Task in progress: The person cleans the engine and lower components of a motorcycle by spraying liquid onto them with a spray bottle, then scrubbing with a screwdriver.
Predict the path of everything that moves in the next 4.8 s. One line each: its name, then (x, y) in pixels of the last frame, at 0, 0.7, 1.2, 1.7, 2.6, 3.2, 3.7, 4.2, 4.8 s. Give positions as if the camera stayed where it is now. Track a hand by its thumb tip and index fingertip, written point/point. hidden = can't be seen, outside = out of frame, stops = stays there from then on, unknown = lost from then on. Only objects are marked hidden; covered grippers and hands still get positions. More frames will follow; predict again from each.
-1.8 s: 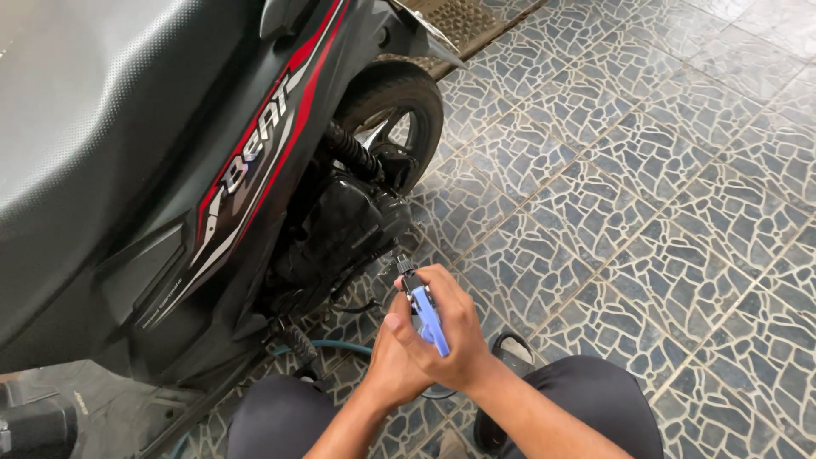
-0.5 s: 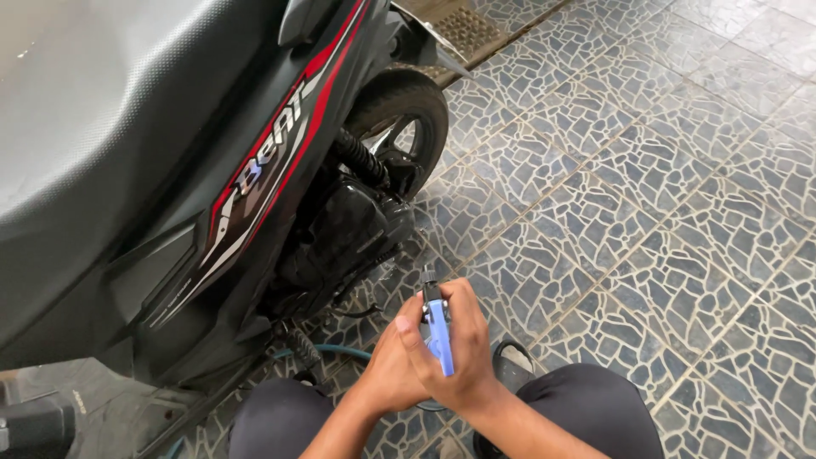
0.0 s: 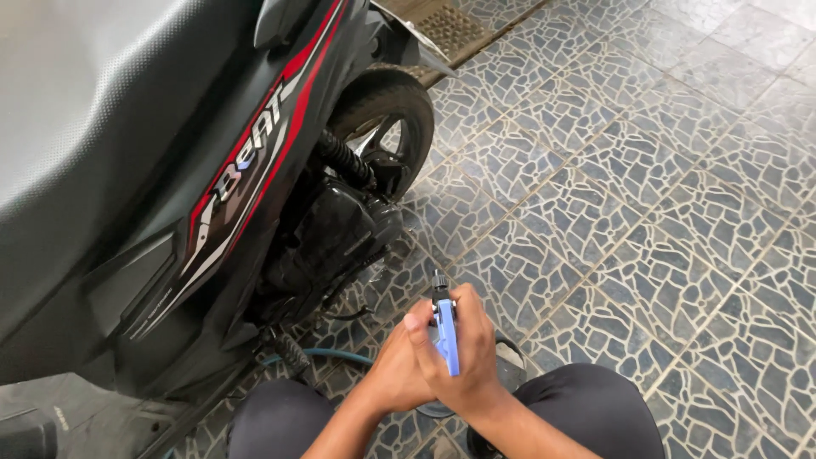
spray bottle with blue trigger head: (449, 346) (455, 339) (444, 341) (408, 344) (418, 344) (422, 347) (422, 336) (426, 334) (404, 335)
left hand: (457, 363)/(448, 315) (458, 360)/(445, 310) (448, 358)/(435, 313) (421, 371)/(406, 330) (437, 365)/(427, 349) (438, 362)/(428, 340) (443, 364)/(433, 337) (447, 370)/(440, 345) (437, 390)/(428, 375)
right hand: (413, 320)/(439, 304) (418, 321)/(435, 295) (409, 320)/(434, 319) (372, 350)/(380, 297) (386, 326)/(390, 312) (389, 327)/(393, 302) (391, 316)/(400, 318) (393, 312)/(415, 329) (365, 327)/(379, 301)

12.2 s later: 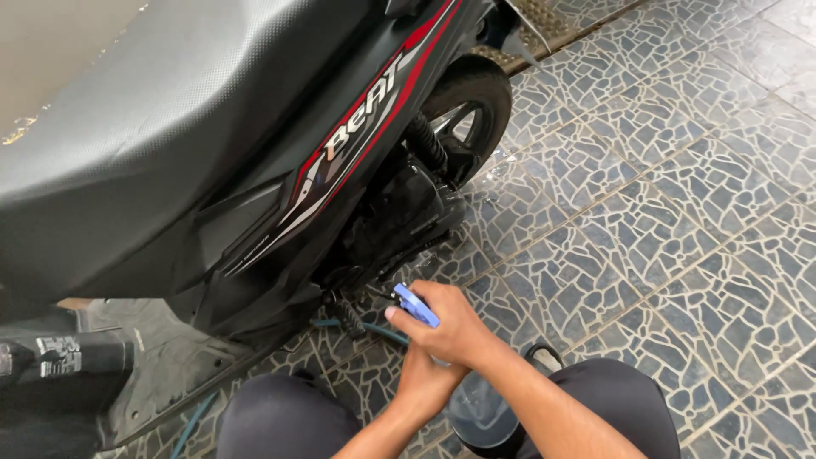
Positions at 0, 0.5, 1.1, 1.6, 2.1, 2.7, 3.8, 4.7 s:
spray bottle with blue trigger head: (425, 312) (428, 315) (431, 316) (432, 320) (446, 335) (451, 335) (453, 351) (462, 350)
right hand: (393, 315)/(420, 318) (402, 318)/(420, 323) (407, 318)/(428, 327) (408, 320)/(428, 328) (416, 332)/(417, 330) (415, 334)/(426, 348) (421, 343)/(439, 355) (426, 342)/(441, 347)

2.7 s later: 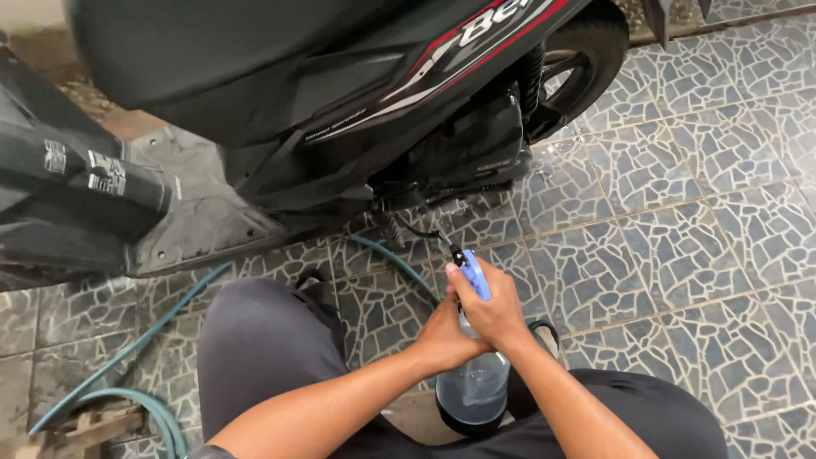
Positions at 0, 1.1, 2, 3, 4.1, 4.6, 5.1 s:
spray bottle with blue trigger head: (479, 283) (475, 299) (482, 301) (492, 301) (519, 311) stops
left hand: (514, 344)/(482, 304) (489, 364)/(473, 313) (484, 370)/(479, 310) (490, 367)/(485, 315) (507, 368)/(506, 315) (508, 366)/(510, 312) (506, 360)/(501, 304)
right hand: (447, 270)/(451, 287) (450, 281)/(462, 297) (454, 282)/(464, 292) (467, 279)/(476, 285) (506, 286)/(508, 307) (504, 287)/(510, 290) (496, 287)/(507, 296)

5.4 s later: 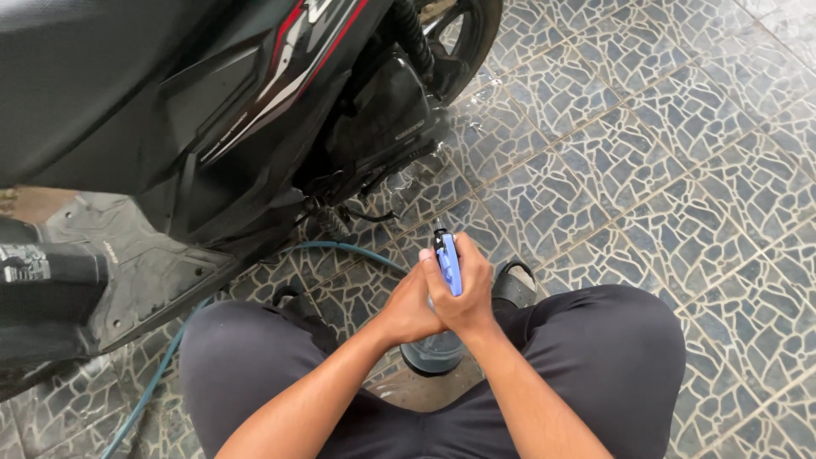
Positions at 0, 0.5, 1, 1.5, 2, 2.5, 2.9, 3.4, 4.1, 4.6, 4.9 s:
spray bottle with blue trigger head: (451, 274) (420, 280) (406, 291) (419, 293) (426, 301) (433, 304) (420, 297) (409, 296) (405, 292) stops
left hand: (463, 315)/(445, 265) (448, 319)/(422, 272) (433, 318)/(401, 272) (432, 312)/(415, 272) (423, 296)/(422, 271) (424, 296)/(424, 270) (440, 314)/(418, 276) (443, 319)/(414, 282) (432, 315)/(420, 294) (442, 324)/(424, 292) (444, 325)/(427, 297)
right hand: (422, 255)/(437, 260) (386, 269)/(404, 274) (365, 278)/(381, 278) (383, 276)/(395, 277) (392, 280)/(401, 275) (395, 284)/(401, 272) (379, 287)/(391, 269) (372, 290)/(388, 287) stops

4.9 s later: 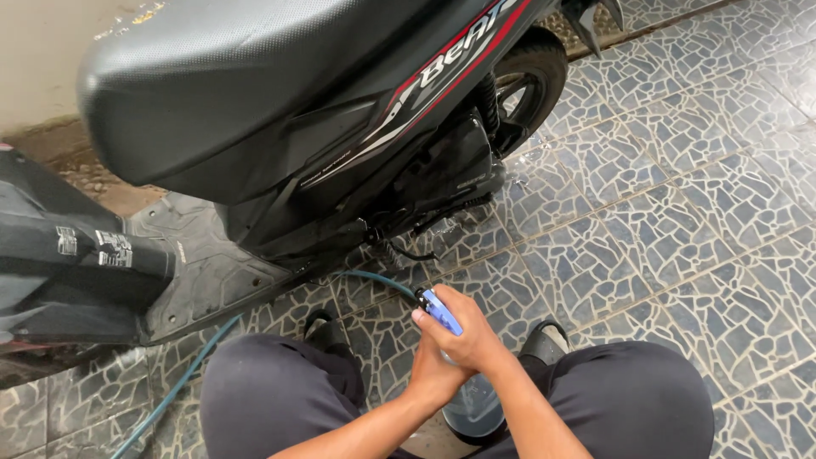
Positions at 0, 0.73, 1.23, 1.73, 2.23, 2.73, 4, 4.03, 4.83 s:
spray bottle with blue trigger head: (445, 317) (469, 316) (470, 311) (466, 309) (487, 314) (503, 317) (502, 329) stops
left hand: (480, 360)/(464, 329) (481, 359)/(459, 321) (497, 375)/(474, 333) (485, 370)/(468, 338) (496, 361)/(480, 326) (506, 358)/(491, 320) (506, 357)/(496, 315) stops
right hand: (419, 317)/(435, 319) (442, 301)/(456, 314) (441, 300)/(455, 317) (442, 303)/(447, 309) (462, 297)/(475, 318) (480, 298)/(491, 316) (484, 308)/(491, 320) (483, 309)/(491, 314) (484, 310)/(491, 312)

